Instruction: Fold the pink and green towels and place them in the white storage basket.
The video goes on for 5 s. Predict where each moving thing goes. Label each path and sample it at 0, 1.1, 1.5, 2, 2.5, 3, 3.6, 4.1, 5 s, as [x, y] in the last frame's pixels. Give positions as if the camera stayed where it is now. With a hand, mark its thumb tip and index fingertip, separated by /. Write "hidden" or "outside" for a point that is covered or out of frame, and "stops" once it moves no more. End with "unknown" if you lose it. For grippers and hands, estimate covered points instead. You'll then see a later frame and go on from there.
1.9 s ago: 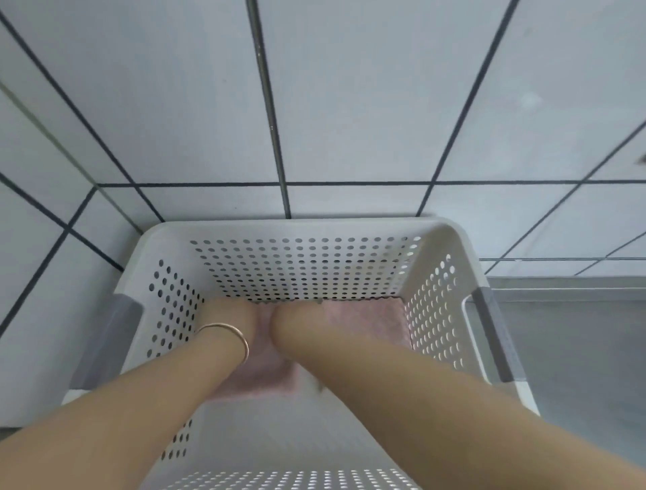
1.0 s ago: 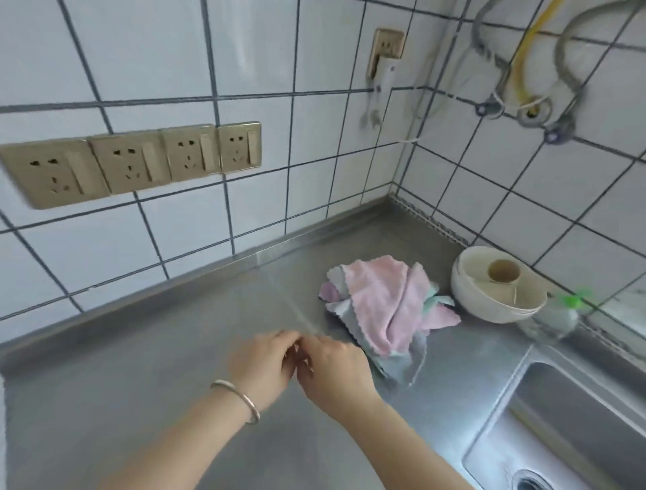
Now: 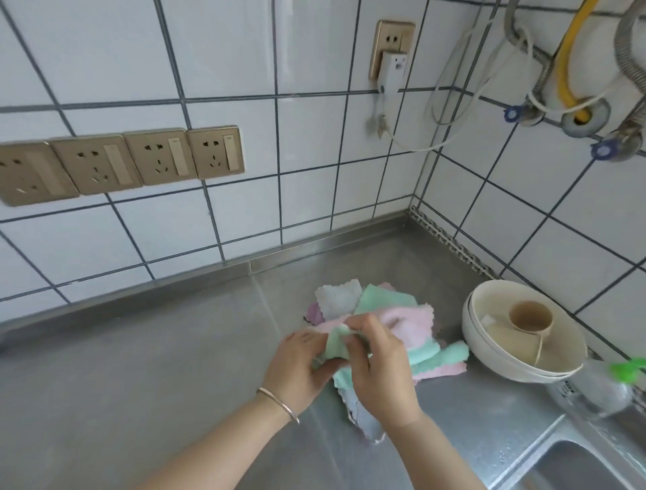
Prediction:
pink and green towel: [382, 328] [56, 427] outside [131, 474] [125, 468] [123, 478] [126, 474] outside outside
left hand: [346, 359]/[340, 355] outside outside [24, 426]/[36, 440] [31, 419]/[23, 422] outside outside outside outside
right hand: [349, 331]/[344, 332] [213, 396]/[208, 397] [235, 488]/[219, 489] [207, 365]/[201, 380] [205, 362]/[212, 358] outside/[211, 454] outside [215, 489]/outside [214, 430]/[208, 447]

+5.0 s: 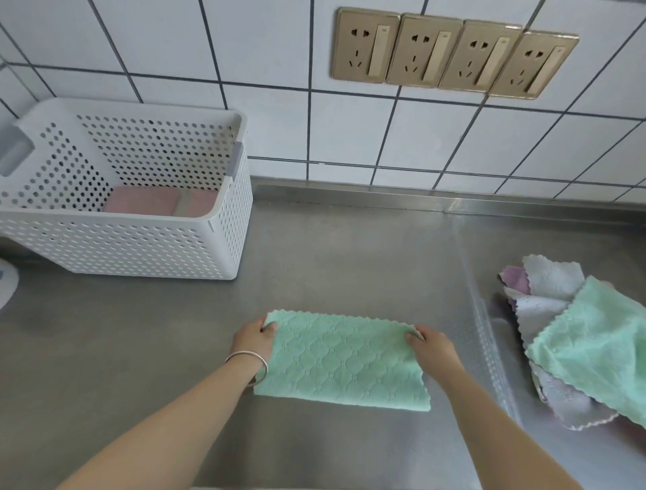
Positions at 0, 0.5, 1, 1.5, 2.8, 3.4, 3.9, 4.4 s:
pink and green towel: [343, 361] [343, 362] [346, 360] [340, 357] [302, 358] [296, 359] [298, 359] [301, 362]
left hand: [271, 321]/[267, 321] [273, 324]/[263, 330] [343, 367]/[343, 338] [368, 384]/[368, 345] [273, 328]/[274, 330] [270, 342]/[273, 328] [291, 370]/[281, 333] [267, 354]/[253, 354]
right hand: [411, 334]/[408, 345] [408, 333]/[408, 339] [412, 366]/[431, 365] [407, 393]/[409, 386] [333, 427]/[324, 355] [318, 423]/[313, 355] [296, 375]/[308, 332] [336, 363]/[340, 355]

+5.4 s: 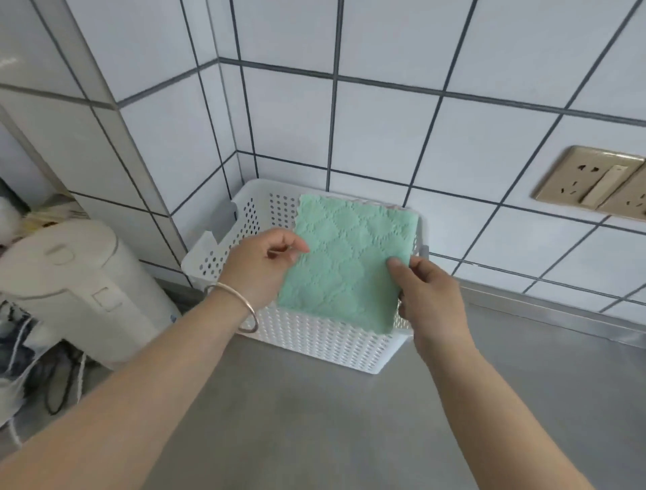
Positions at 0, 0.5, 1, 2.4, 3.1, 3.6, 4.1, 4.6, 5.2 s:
pink and green towel: [348, 263] [289, 251] [285, 264] hidden hidden hidden hidden [302, 275] [302, 275]
pink and green towel: outside outside outside outside outside outside outside outside [520, 474]
right hand: [390, 259]/[383, 265] [323, 262]/[329, 261] [311, 274]/[314, 275] outside outside outside outside outside outside

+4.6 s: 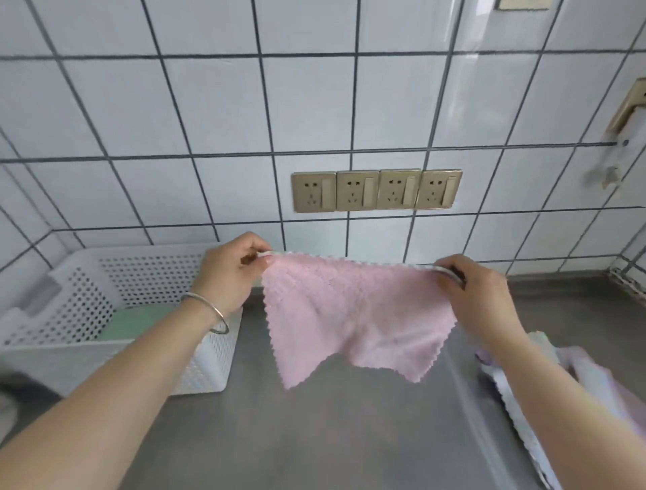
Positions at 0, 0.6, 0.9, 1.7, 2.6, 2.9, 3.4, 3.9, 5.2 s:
pink and green towel: [355, 311] [313, 420] [314, 419] [322, 428] [322, 427] [322, 424] [328, 477] [328, 453] [334, 446]
left hand: [271, 256]/[273, 258] outside [251, 465]/[243, 478] [251, 370]/[253, 369] outside/[278, 459] outside/[286, 456] outside [258, 424]/[257, 424] [338, 478]/[337, 446]
right hand: [439, 271]/[431, 270] outside/[364, 470] [362, 450]/[377, 473] [384, 362]/[388, 364] outside/[370, 476] outside/[375, 460] outside [395, 427]/[392, 440] [407, 455]/[419, 455]

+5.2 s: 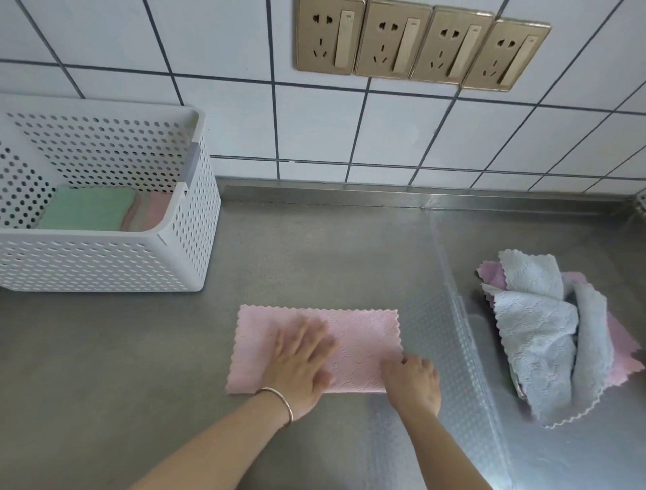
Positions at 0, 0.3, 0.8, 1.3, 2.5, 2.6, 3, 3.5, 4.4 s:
pink and green towel: [323, 349] [322, 350] [291, 351] [294, 347] [276, 350] [281, 349] [276, 349] [279, 357] [44, 107]
left hand: [326, 378]/[326, 349] [335, 377]/[335, 332] [333, 325]/[334, 321] [279, 325]/[275, 334] [257, 354]/[262, 332] [269, 365]/[269, 336] [273, 363]/[264, 323] [238, 357]/[232, 359] outside
right hand: [397, 362]/[406, 361] [392, 373]/[393, 364] [332, 375]/[334, 360] [305, 408]/[310, 340] [295, 358]/[297, 332] [289, 345]/[298, 330] [284, 361]/[289, 317] [314, 360]/[311, 353] [109, 109]/[124, 106]

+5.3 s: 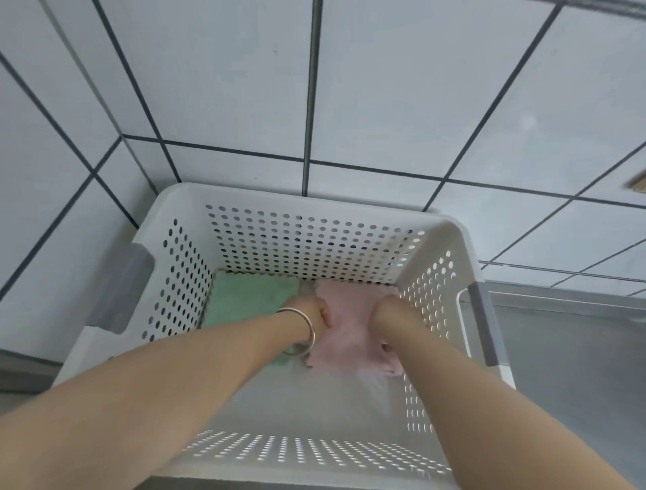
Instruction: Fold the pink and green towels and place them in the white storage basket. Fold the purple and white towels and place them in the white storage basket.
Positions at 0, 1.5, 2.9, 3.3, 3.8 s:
pink and green towel: [353, 325] [468, 410] stops
left hand: [315, 320]/[320, 306] outside outside outside outside
right hand: [384, 321]/[390, 310] outside unknown

